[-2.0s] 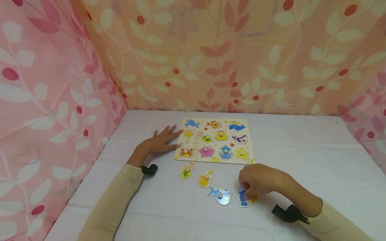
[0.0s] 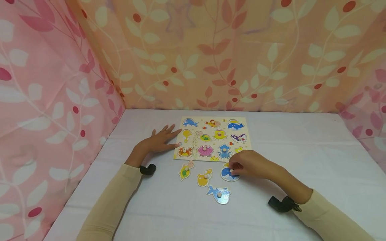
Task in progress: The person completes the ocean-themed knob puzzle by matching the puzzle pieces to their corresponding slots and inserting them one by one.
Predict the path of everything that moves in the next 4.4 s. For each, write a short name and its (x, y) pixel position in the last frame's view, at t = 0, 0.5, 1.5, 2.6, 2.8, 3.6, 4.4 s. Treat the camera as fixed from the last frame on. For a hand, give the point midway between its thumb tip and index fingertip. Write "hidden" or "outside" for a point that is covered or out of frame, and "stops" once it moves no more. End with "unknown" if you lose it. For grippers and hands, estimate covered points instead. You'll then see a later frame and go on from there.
dark blue whale puzzle piece with yellow spout: (231, 173) (230, 173) (243, 143) (239, 127) (238, 126) (236, 126) (235, 125)
right hand: (230, 175) (229, 174) (244, 145) (241, 128) (239, 126) (237, 126) (235, 126)

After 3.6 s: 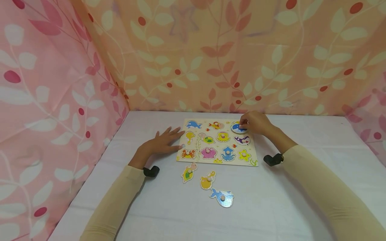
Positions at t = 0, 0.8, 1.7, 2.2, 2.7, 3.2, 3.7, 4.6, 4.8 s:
right hand: (240, 128) (239, 128) (239, 127) (239, 127) (238, 127) (239, 127) (238, 134) (228, 170) (226, 176)

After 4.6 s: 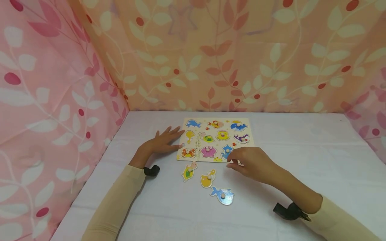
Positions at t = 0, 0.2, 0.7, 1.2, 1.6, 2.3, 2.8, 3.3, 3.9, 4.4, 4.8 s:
light blue dolphin puzzle piece: (223, 195) (223, 195) (223, 195) (223, 196) (222, 196) (228, 181) (228, 181) (228, 181) (227, 179) (228, 180) (228, 169)
right hand: (228, 168) (226, 174) (222, 190) (222, 199) (222, 199) (228, 185) (229, 185) (229, 185) (229, 182) (229, 182) (228, 172)

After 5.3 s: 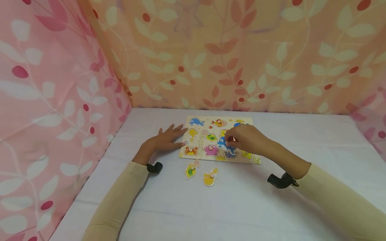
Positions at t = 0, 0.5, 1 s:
light blue dolphin puzzle piece: (226, 144) (213, 128) hidden
right hand: (226, 147) (213, 130) unknown

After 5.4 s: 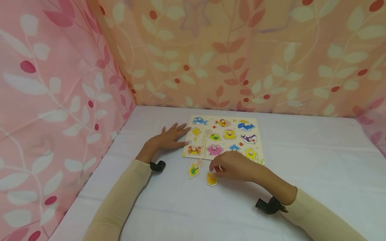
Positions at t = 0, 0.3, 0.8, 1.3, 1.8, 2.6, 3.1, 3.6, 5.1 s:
yellow seahorse puzzle piece: (213, 178) (213, 178) (213, 178) (212, 178) (210, 179) (209, 179) (213, 176) (217, 175) (215, 167)
right hand: (211, 176) (213, 179) (213, 180) (213, 178) (213, 181) (211, 182) (214, 180) (215, 177) (214, 167)

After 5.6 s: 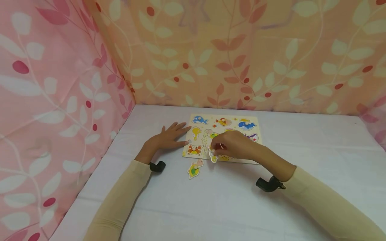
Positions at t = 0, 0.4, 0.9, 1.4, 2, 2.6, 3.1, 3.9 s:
yellow seahorse puzzle piece: (213, 153) (209, 146) (202, 139) (196, 134) stops
right hand: (213, 155) (209, 147) (201, 140) (196, 133) (195, 132) stops

